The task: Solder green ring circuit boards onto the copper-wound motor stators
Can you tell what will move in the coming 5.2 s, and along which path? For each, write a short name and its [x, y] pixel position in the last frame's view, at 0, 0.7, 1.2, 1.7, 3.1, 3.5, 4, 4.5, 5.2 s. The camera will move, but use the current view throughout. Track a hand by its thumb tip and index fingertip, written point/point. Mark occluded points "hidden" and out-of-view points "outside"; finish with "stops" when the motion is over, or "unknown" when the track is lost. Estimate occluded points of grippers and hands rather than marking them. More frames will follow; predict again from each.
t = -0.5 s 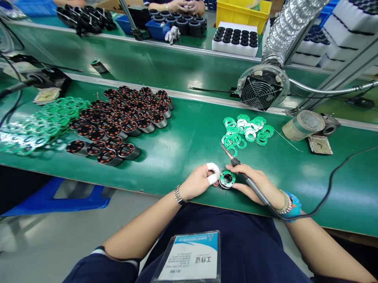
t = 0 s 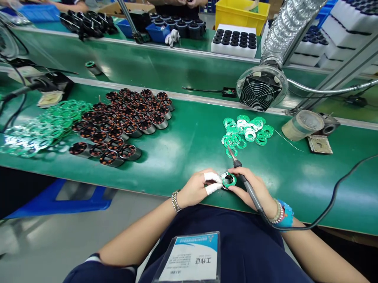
soldering iron: [247, 185] [247, 186] [246, 187] [263, 196] [254, 187] [247, 187] [246, 191] [243, 191] [264, 204]
left hand: [221, 186]/[222, 187] [224, 187]/[225, 189] [224, 182]/[219, 184] [222, 182]/[219, 184] [222, 184]/[220, 185] [215, 191]/[222, 190] [223, 191]/[222, 193] stops
right hand: [230, 187]/[230, 172] [231, 187]/[231, 172] [230, 187]/[231, 172] [246, 190]/[241, 182] [242, 188]/[235, 179] [232, 189]/[228, 175] [232, 189]/[230, 177] [230, 188]/[226, 181] [250, 201]/[245, 190]

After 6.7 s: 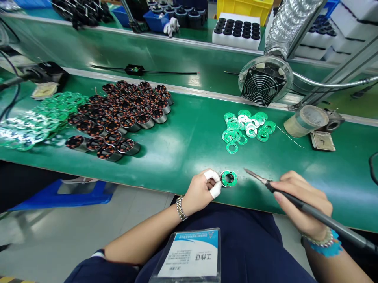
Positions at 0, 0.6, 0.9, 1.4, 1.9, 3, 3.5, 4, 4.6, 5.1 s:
soldering iron: [291, 199] [348, 150] [334, 158] [240, 153] [263, 170] [233, 176] [249, 184] [275, 196] stops
stator with green ring board: [229, 179] [245, 119] [234, 61] [185, 75] stops
copper-wound motor stator: [158, 116] [158, 116] [158, 116] [162, 106] [158, 115] [213, 170] [215, 183] stops
green ring circuit board: [232, 148] [232, 148] [232, 148] [232, 149] [251, 166] [225, 170] [236, 179] [239, 181] stops
left hand: [221, 187]/[218, 187] [227, 143]/[223, 121] [225, 84]/[215, 68] [176, 103]/[171, 85] [161, 121]/[159, 112] [215, 188]/[217, 159] [217, 191]/[225, 175] [219, 192]/[226, 180] stops
right hand: [276, 196]/[271, 188] [333, 137]/[339, 128] [317, 146]/[320, 140] [232, 155]/[230, 144] [251, 172]/[256, 160] [223, 175]/[220, 167] [239, 180]/[237, 172] [265, 193]/[259, 188] [261, 193]/[256, 190] [261, 195]/[255, 192]

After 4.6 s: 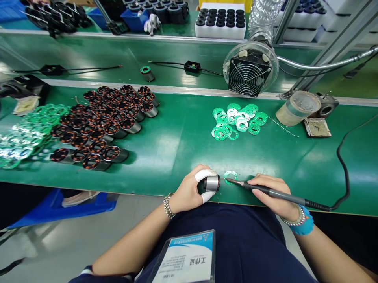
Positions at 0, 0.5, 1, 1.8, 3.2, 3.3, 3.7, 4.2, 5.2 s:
soldering iron: [265, 189] [265, 191] [267, 188] [264, 192] [265, 183] [262, 179] [260, 172] [252, 170] [233, 173]
copper-wound motor stator: [211, 183] [212, 183] [212, 183] [212, 183] [215, 178] [217, 176] stops
green ring circuit board: [231, 177] [231, 177] [231, 177] [231, 177] [238, 176] [239, 171] [237, 170] [231, 166] [218, 176]
left hand: [212, 190]/[217, 177] [212, 189]/[217, 176] [211, 189]/[217, 177] [212, 189]/[217, 177] [219, 190]/[218, 172] [219, 186]/[218, 170] [222, 190]/[219, 166] [224, 187]/[218, 170] [210, 189]/[214, 173]
right hand: [253, 188]/[248, 185] [253, 190]/[247, 187] [256, 187]/[252, 183] [253, 191]/[248, 187] [248, 178]/[244, 172] [247, 174]/[247, 166] [243, 170]/[246, 157] [231, 172]/[233, 158] [218, 186]/[215, 167]

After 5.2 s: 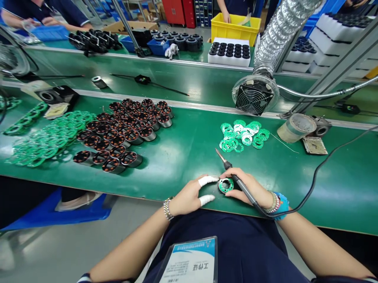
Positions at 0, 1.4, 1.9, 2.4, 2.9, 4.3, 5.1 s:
soldering iron: [240, 182] [242, 193] [258, 199] [259, 200] [239, 187] [235, 184] [261, 202]
left hand: [217, 197]/[222, 182] [221, 183]/[218, 184] [221, 182]/[218, 184] [220, 181]/[218, 184] [220, 182]/[217, 184] [223, 188]/[219, 186] [222, 187]/[217, 187]
right hand: [226, 194]/[224, 176] [232, 191]/[226, 183] [245, 197]/[237, 187] [246, 196]/[237, 192] [228, 192]/[222, 179] [225, 183]/[219, 175] [248, 200]/[240, 192]

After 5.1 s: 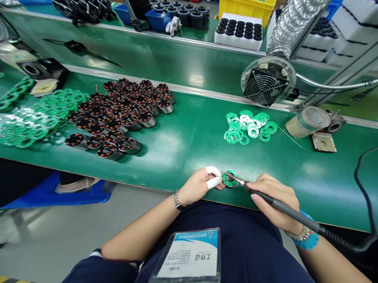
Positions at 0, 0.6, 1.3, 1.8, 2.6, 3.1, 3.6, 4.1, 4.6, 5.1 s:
soldering iron: [269, 200] [269, 199] [248, 185] [245, 190] [272, 205] [271, 207] [286, 200] [333, 148] [302, 158] [258, 142]
copper-wound motor stator: [230, 179] [229, 179] [231, 179] [230, 179] [231, 179] [231, 178] [231, 178] [243, 174] [227, 63] [179, 57]
green ring circuit board: [230, 178] [230, 178] [231, 178] [229, 177] [232, 179] [231, 177] [231, 177] [236, 175] [216, 74] [204, 65]
copper-wound motor stator: [146, 119] [146, 119] [146, 119] [146, 119] [146, 119] [146, 119] [146, 119] [146, 119] [146, 119] [154, 124]
left hand: [226, 180]/[220, 180] [225, 179]/[220, 180] [219, 186]/[222, 186] [228, 187]/[222, 185] [225, 183]/[222, 184] [224, 183]/[221, 185] [224, 182]/[221, 185] [231, 188]/[234, 163] [219, 81]/[210, 70] [170, 109]/[165, 94]
right hand: [254, 196]/[247, 187] [254, 195]/[245, 191] [234, 185]/[231, 172] [234, 185]/[229, 180] [255, 199]/[250, 187] [255, 202]/[246, 195] [269, 197]/[262, 190] [321, 134]/[321, 125] [290, 151]/[287, 146] [252, 139]/[247, 133]

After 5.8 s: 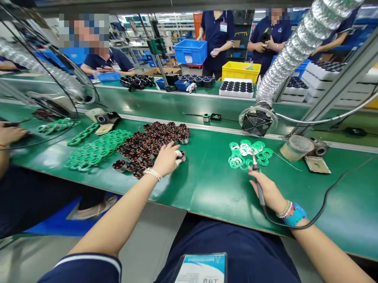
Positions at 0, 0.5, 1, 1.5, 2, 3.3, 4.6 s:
soldering iron: [259, 185] [265, 176] [244, 200] [255, 197] [251, 203] [266, 200] [267, 197]
copper-wound motor stator: [180, 156] [215, 189] [220, 193] [224, 197] [223, 198] [221, 193] [221, 193]
green ring circuit board: hidden [257, 170] [234, 196] [238, 191] stops
left hand: [178, 160]/[181, 155] [214, 212]/[214, 178] [227, 200]/[223, 188] [232, 209]/[230, 195] [227, 206]/[229, 191] [225, 201]/[227, 188] [225, 201]/[227, 187]
right hand: [253, 180]/[248, 172] [256, 175]/[256, 165] [234, 203]/[233, 192] [243, 194]/[242, 187] [243, 198]/[237, 194] [254, 198]/[250, 195] [256, 198]/[254, 190]

